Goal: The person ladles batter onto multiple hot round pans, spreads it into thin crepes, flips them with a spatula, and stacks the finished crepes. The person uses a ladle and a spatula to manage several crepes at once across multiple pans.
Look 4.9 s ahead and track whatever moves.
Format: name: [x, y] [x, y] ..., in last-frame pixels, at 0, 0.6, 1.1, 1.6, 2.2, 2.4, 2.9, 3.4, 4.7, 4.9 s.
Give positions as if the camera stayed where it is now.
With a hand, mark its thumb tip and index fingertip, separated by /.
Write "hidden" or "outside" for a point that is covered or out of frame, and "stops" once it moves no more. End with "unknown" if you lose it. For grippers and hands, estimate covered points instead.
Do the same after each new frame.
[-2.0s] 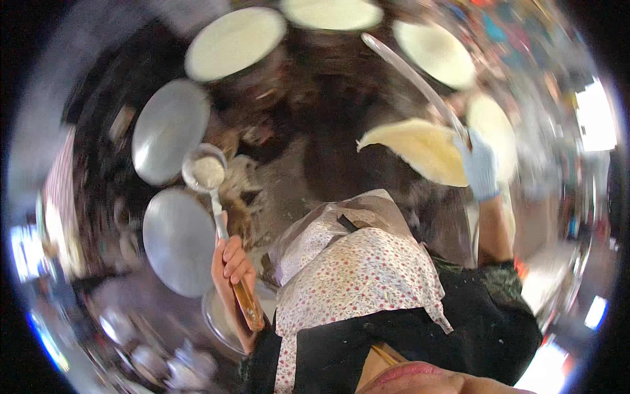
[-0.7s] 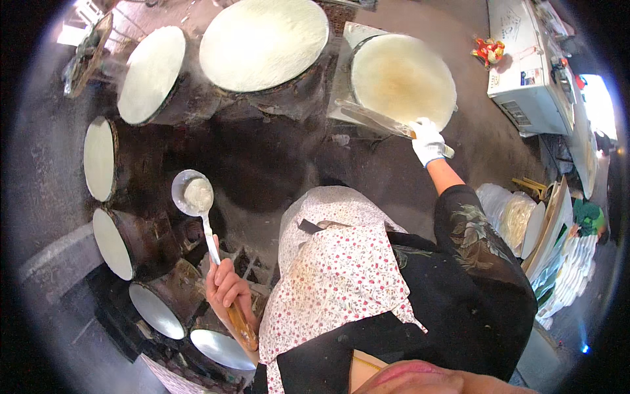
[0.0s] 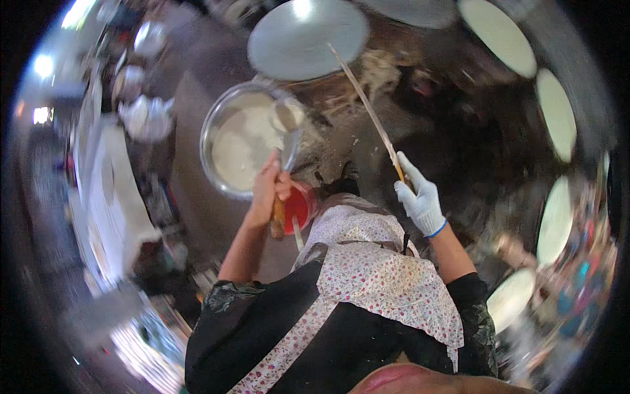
metal ladle with wooden handle: [280, 158] [274, 182] [238, 161] [220, 193] [187, 164] [223, 85] [350, 42] [323, 39] [289, 96] [287, 102]
long flat spatula: [372, 113] [275, 146] [256, 156] [168, 136] [221, 75] [291, 14] [402, 15] [387, 37] [323, 21] [339, 16]
left hand: [275, 162]/[276, 150] [277, 186]/[278, 179] [228, 163]/[231, 161] [212, 184]/[207, 185] [184, 161]/[186, 158] [217, 81]/[214, 81] [352, 38]/[343, 34] [322, 32]/[314, 22] [303, 110]/[305, 102] [300, 113]/[303, 105]
right hand: [397, 188]/[400, 158] [308, 155]/[302, 149] [287, 171]/[279, 157] [243, 154]/[212, 136] [282, 107]/[269, 87] [336, 61]/[334, 44] [435, 53]/[424, 38] [406, 73]/[408, 61] [348, 38]/[346, 29] [352, 35]/[352, 27]

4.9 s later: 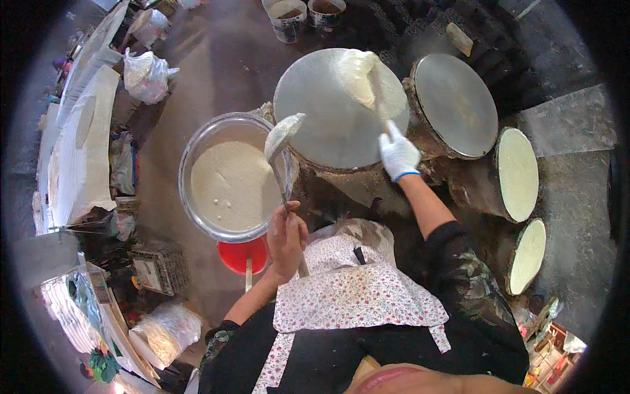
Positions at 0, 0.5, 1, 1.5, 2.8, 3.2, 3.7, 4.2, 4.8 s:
metal ladle with wooden handle: [283, 192] [291, 187] [313, 197] [320, 206] [266, 167] [295, 216] [189, 277] [197, 270] [215, 264]
long flat spatula: [380, 100] [344, 97] [368, 82] [332, 103] [339, 134] [347, 145] [303, 158] [324, 149] [273, 165]
left hand: [293, 214]/[299, 204] [307, 212]/[309, 201] [332, 212]/[331, 203] [340, 220]/[337, 212] [282, 181]/[260, 166] [309, 234]/[294, 216] [237, 284]/[195, 266] [221, 285]/[194, 266] [234, 284]/[212, 264]
right hand: [380, 131]/[383, 119] [365, 126]/[362, 110] [375, 118]/[372, 104] [370, 124]/[359, 112] [372, 129]/[360, 124] [385, 149]/[372, 140] [324, 197]/[318, 169] [317, 194]/[324, 168] [305, 206]/[303, 181]

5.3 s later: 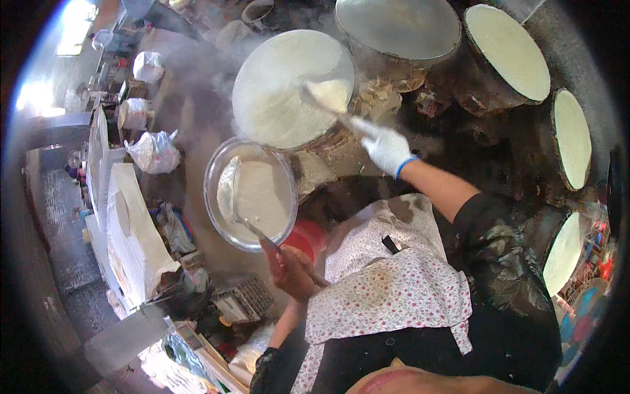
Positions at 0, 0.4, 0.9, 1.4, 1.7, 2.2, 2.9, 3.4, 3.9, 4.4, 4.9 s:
metal ladle with wooden handle: [260, 235] [269, 222] [268, 220] [277, 221] [284, 229] [270, 167] [267, 202] [242, 202] [280, 102] [369, 98] [329, 66]
long flat spatula: [333, 111] [337, 95] [318, 90] [312, 105] [316, 89] [332, 82] [331, 96] [325, 158] [333, 117] [419, 104] [412, 101]
left hand: [284, 250]/[259, 236] [297, 237]/[267, 222] [296, 238]/[264, 224] [302, 242]/[272, 224] [312, 252]/[284, 237] [271, 171]/[262, 155] [261, 206]/[258, 211] [233, 197]/[231, 209] [272, 97]/[264, 105] [373, 100]/[371, 85] [329, 60]/[325, 45]
right hand: [357, 138]/[348, 118] [356, 124]/[348, 104] [345, 114]/[334, 99] [342, 135]/[336, 121] [348, 110]/[344, 99] [368, 118]/[362, 102] [371, 121]/[362, 109] [351, 174]/[344, 159] [361, 164]/[357, 134] [419, 163]/[425, 143] [399, 149]/[411, 138]

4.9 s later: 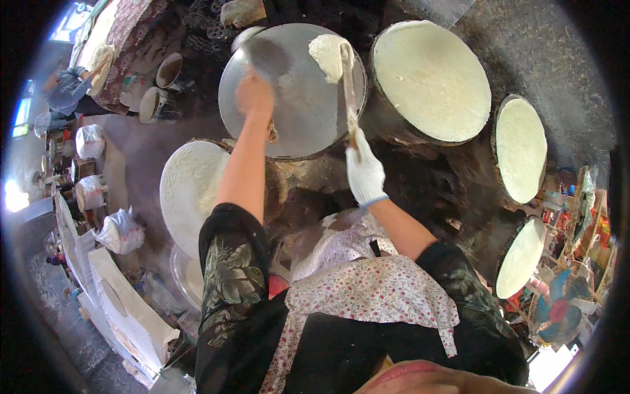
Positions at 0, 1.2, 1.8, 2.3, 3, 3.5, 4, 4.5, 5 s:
metal ladle with wooden handle: [256, 84] [217, 194] [222, 199] [244, 196] [248, 225] [243, 234] [210, 186] [263, 204] [152, 289]
long flat spatula: [349, 97] [280, 78] [280, 74] [264, 95] [251, 115] [270, 116] [255, 102] [312, 129] [229, 138]
left hand: [255, 78]/[247, 63] [228, 216]/[216, 193] [240, 218]/[224, 198] [261, 215]/[241, 199] [266, 233]/[244, 221] [256, 242]/[236, 229] [224, 197]/[209, 184] [276, 230]/[259, 207] [167, 302]/[156, 266]
right hand: [349, 150]/[358, 134] [307, 115]/[309, 102] [309, 107]/[306, 100] [302, 116]/[296, 108] [295, 122]/[287, 115] [300, 119]/[291, 111] [304, 112]/[296, 99] [364, 148]/[353, 130] [245, 178]/[241, 151]

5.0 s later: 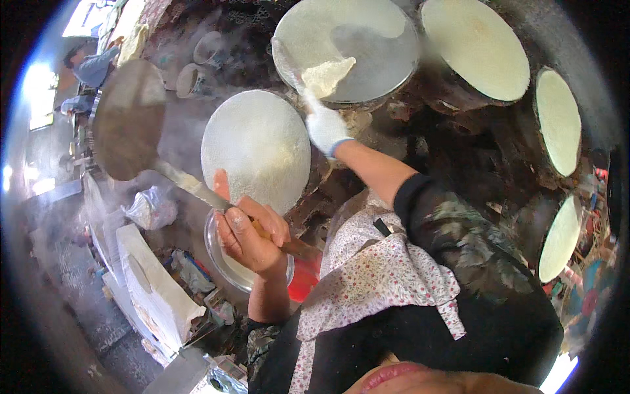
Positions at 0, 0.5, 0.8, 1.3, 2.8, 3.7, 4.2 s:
metal ladle with wooden handle: [207, 194] [245, 221] [269, 220] [305, 209] [353, 187] [335, 216] [322, 232]
long flat spatula: [295, 79] [325, 79] [310, 96] [378, 92] [408, 77] [412, 47] [369, 81]
left hand: [225, 207]/[217, 169] [257, 232]/[273, 227] [278, 228]/[289, 222] [316, 222]/[329, 217] [365, 201]/[374, 201] [346, 228]/[355, 229] [335, 244]/[343, 240]
right hand: [310, 117]/[306, 93] [345, 122]/[340, 96] [340, 133]/[334, 106] [395, 123]/[392, 103] [421, 114]/[421, 97] [420, 83]/[424, 71] [395, 98]/[392, 84]

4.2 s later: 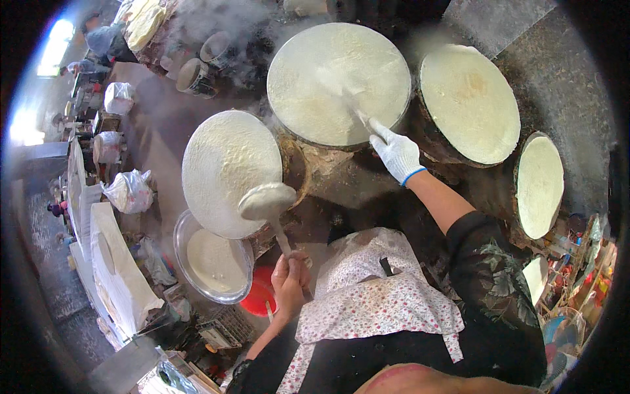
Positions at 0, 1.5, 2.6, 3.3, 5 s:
metal ladle with wooden handle: [283, 244] [268, 211] [289, 210] [277, 225] [302, 217]
long flat spatula: [356, 110] [335, 146] [348, 172] [304, 221] hidden
left hand: [294, 258]/[301, 255] [259, 201]/[260, 211] [286, 205]/[284, 207] [282, 241]/[287, 244] [291, 229]/[311, 211]
right hand: [378, 131]/[378, 117] [373, 177]/[370, 161] [376, 212]/[374, 193] [341, 242]/[324, 223] [539, 74]/[540, 75]

